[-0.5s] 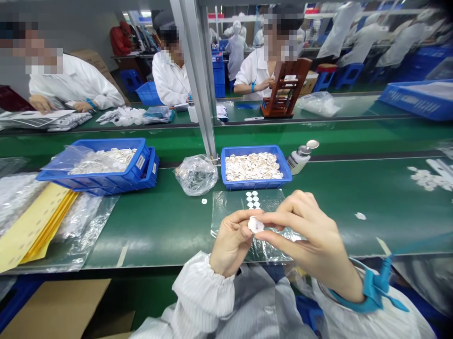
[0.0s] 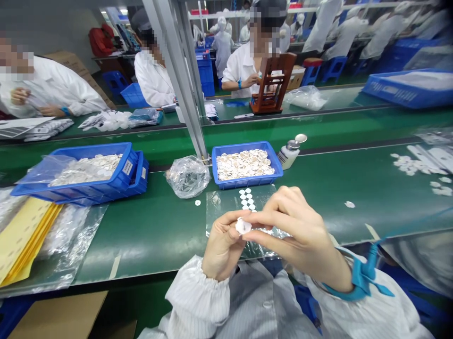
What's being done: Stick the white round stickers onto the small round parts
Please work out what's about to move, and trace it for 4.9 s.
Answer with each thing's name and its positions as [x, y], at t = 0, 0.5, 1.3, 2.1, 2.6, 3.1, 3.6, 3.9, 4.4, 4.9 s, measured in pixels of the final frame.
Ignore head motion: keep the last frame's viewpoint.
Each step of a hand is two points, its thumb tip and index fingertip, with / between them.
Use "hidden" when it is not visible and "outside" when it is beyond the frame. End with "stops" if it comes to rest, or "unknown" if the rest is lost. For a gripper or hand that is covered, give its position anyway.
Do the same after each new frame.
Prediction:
small round white part: [241, 226] [243, 229] [240, 231] [235, 212] [274, 225] [313, 216] [355, 206] [381, 200] stops
white round sticker: [244, 227] [244, 230] [243, 232] [235, 212] hidden hidden hidden hidden hidden hidden
small round white part: hidden hidden hidden hidden hidden hidden hidden hidden [250, 187] [256, 202]
left hand: [237, 229]/[248, 214] [234, 233]/[242, 228] [235, 236]/[245, 219] [237, 211]/[241, 206] [281, 233]/[261, 204] [239, 175]/[242, 173] [237, 169]/[234, 168] [230, 164]/[232, 161] [257, 186]/[248, 184] [258, 202]/[261, 195]
right hand: [245, 229]/[247, 222] [244, 231]/[242, 224] [245, 233]/[245, 229] [241, 226]/[242, 197] [277, 222]/[272, 222] [346, 187]/[342, 193] [353, 190]/[364, 189] [345, 197]/[350, 193] [262, 196]/[259, 190] [267, 209]/[257, 202]

